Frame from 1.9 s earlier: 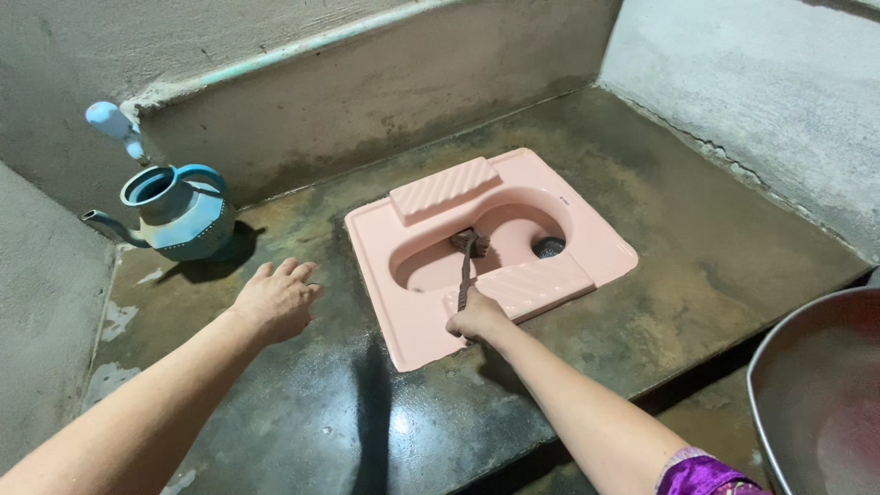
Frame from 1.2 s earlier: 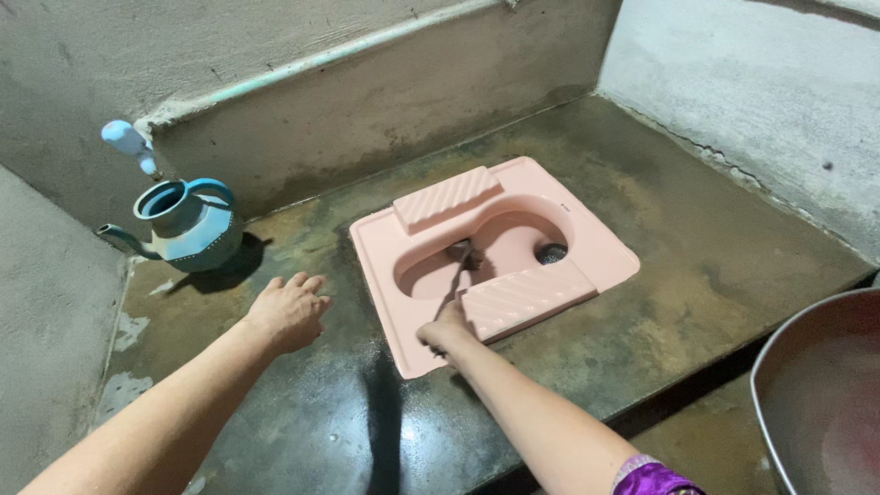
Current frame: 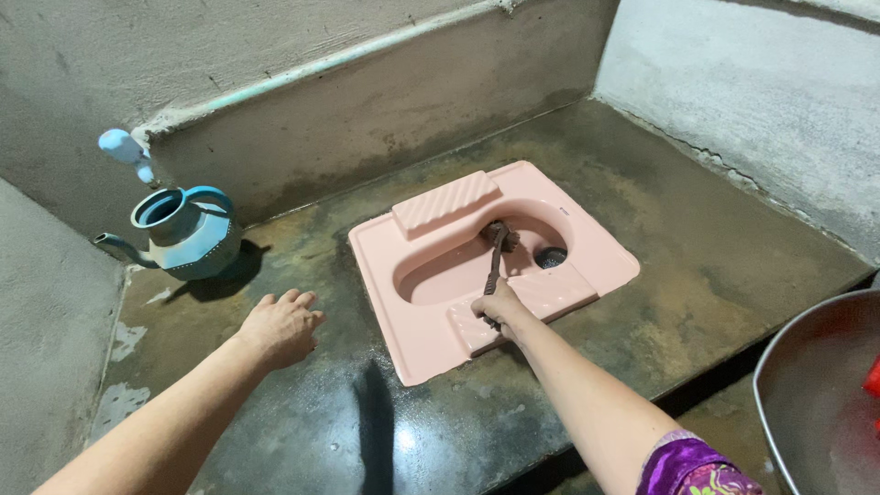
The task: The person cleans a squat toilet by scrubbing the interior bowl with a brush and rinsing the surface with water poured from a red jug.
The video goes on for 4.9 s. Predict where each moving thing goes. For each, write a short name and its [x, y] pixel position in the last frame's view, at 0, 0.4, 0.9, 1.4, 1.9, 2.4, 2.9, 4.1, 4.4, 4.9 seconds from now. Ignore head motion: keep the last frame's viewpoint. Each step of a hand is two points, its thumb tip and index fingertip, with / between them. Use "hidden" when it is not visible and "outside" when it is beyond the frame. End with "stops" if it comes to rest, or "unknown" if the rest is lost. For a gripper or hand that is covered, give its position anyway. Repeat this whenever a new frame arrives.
dark brown toilet brush: [494, 269] [507, 259] [514, 258] [510, 257] [509, 259] [511, 259] [515, 259] [491, 265] [508, 258] [509, 263]
right hand: [475, 307]/[483, 289] [479, 294]/[491, 277] [490, 294]/[501, 275] [481, 292]/[493, 273] [482, 297]/[494, 278] [487, 300]/[498, 279] [487, 297]/[499, 276] [466, 300]/[482, 280] [480, 290]/[494, 274] [487, 295]/[496, 286]

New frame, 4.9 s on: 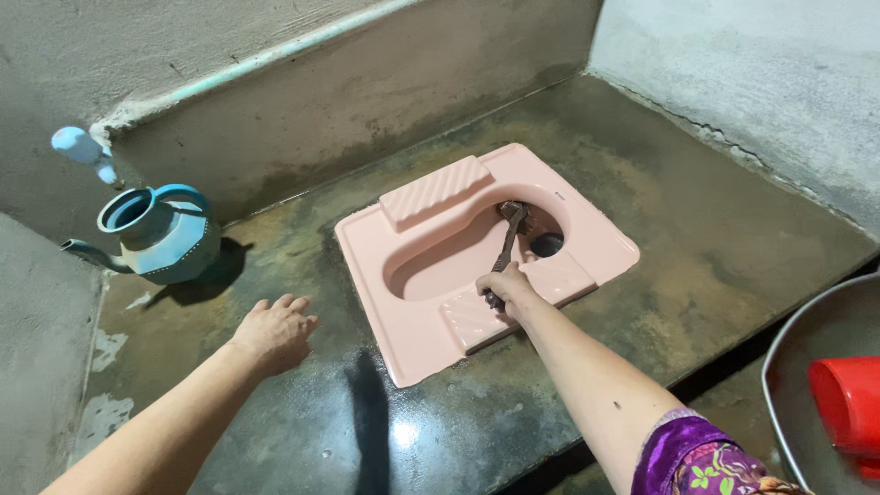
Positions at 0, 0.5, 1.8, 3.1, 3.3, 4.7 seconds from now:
dark brown toilet brush: [505, 253] [499, 255] [440, 307] [455, 268] [444, 258] [448, 237]
left hand: [306, 353]/[313, 323] [286, 353]/[298, 326] [279, 358]/[291, 325] [286, 355]/[301, 323] [285, 357]/[298, 327] [315, 322]/[328, 302]
right hand: [482, 288]/[492, 277] [481, 297]/[487, 292] [431, 358]/[436, 354] [500, 274]/[480, 250] [481, 248]/[466, 217] [448, 183]/[449, 154]

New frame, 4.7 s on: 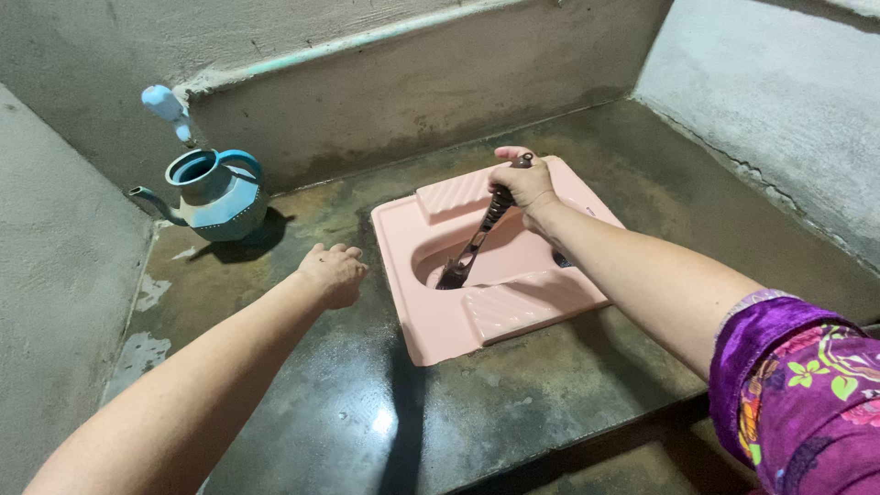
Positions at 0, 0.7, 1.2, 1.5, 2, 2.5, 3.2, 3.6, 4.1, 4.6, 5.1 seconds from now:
dark brown toilet brush: [483, 230] [470, 240] [488, 236] [516, 232] [574, 233] [548, 227] [467, 237] [499, 236] [531, 227] [558, 235] [562, 224]
left hand: [349, 289]/[363, 273] [368, 278]/[381, 269] [361, 311]/[370, 292] [366, 304]/[376, 289] [397, 267]/[410, 232] [364, 285]/[382, 248] [354, 289]/[372, 253] [351, 290]/[369, 254] [353, 291]/[370, 255] [348, 290]/[367, 257] [341, 290]/[362, 259]
right hand: [491, 178]/[495, 152] [470, 206]/[471, 186] [488, 202]/[487, 184] [519, 198]/[522, 194] [553, 213]/[555, 208] [524, 199]/[530, 196] [456, 199]/[459, 196] [488, 202]/[490, 198] [518, 197]/[520, 194] [532, 218]/[536, 210] [539, 203]/[545, 198]

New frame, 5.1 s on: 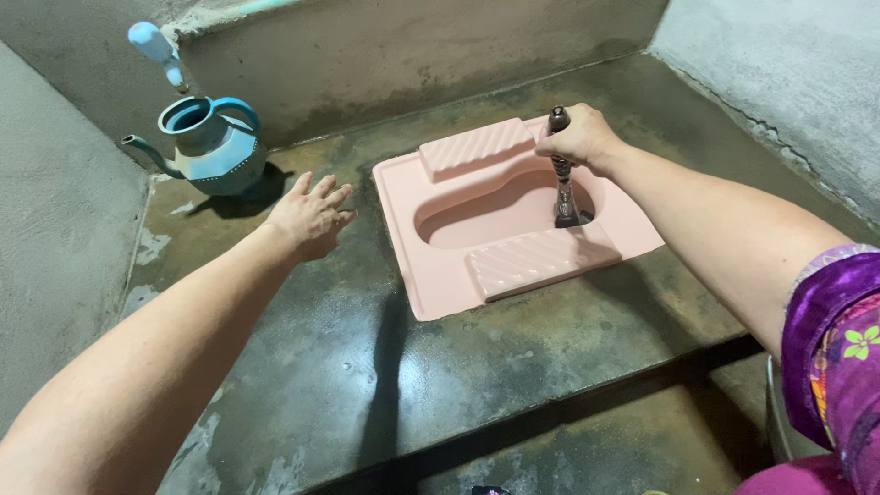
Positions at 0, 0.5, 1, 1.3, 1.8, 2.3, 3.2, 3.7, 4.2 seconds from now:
dark brown toilet brush: [562, 175] [530, 187] [513, 192] [469, 188] [500, 201] [542, 185] [455, 195] [518, 198] [544, 202]
right hand: [539, 152]/[546, 147] [500, 168]/[508, 159] [483, 175]/[489, 166] [451, 160]/[455, 155] [481, 190]/[482, 183] [522, 170]/[524, 163] [436, 168]/[438, 163] [495, 188]/[497, 179] [518, 193]/[520, 183]

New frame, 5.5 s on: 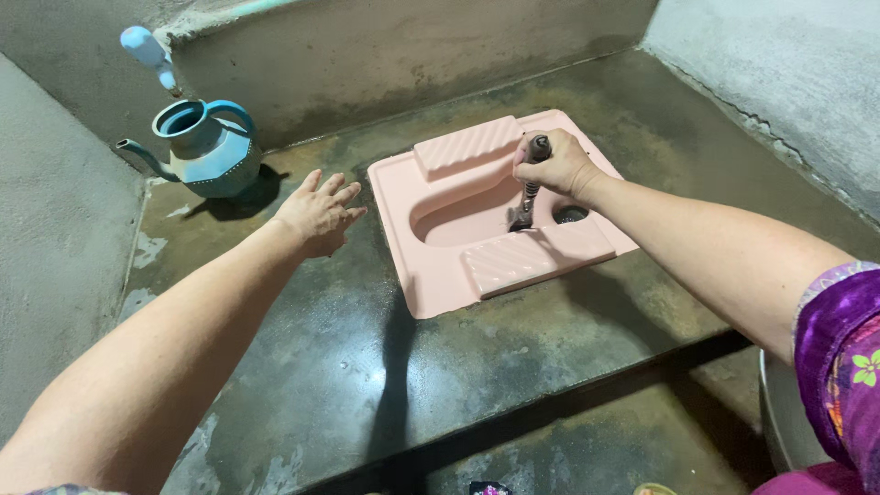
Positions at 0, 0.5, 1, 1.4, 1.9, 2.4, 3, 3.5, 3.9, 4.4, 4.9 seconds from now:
dark brown toilet brush: [529, 191] [541, 188] [504, 192] [457, 194] [498, 196] [485, 231] [462, 272] [457, 292] [468, 295] [461, 308] [467, 312]
left hand: [342, 243]/[365, 208] [340, 243]/[364, 208] [335, 243]/[355, 210] [333, 246]/[353, 213] [344, 244]/[364, 211] [326, 248]/[348, 216] [267, 263]/[291, 224] [269, 276]/[290, 243] [255, 300]/[275, 266] stops
right hand: [519, 173]/[521, 168] [519, 172]/[521, 165] [483, 176]/[485, 170] [449, 172]/[451, 164] [497, 168]/[503, 163] [494, 238]/[499, 214] [488, 265]/[460, 265] [461, 347]/[470, 323] [483, 371]/[490, 310] [452, 341]/[475, 301] [473, 347]/[471, 297]

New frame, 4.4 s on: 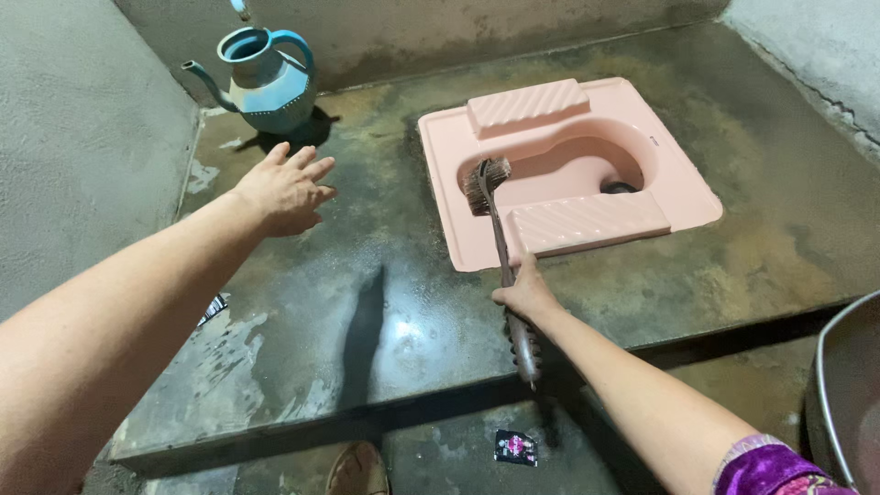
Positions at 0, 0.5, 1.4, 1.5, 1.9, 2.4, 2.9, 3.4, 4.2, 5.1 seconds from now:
dark brown toilet brush: [505, 264] [509, 268] [499, 306] [498, 296] [495, 286] [517, 329] [503, 303] [489, 264] [506, 304] [489, 249]
left hand: [316, 222]/[333, 191] [315, 220]/[334, 191] [316, 216]/[335, 187] [318, 215]/[336, 187] [317, 213]/[335, 186] [315, 210]/[335, 182] [326, 208]/[345, 180] stops
right hand: [493, 294]/[519, 259] [512, 303]/[515, 254] [507, 336]/[493, 274] [506, 323]/[492, 262] [502, 311]/[487, 252] [534, 368]/[509, 299] [516, 334]/[496, 273] [498, 293]/[484, 239] [521, 335]/[497, 272] [492, 270]/[480, 221]

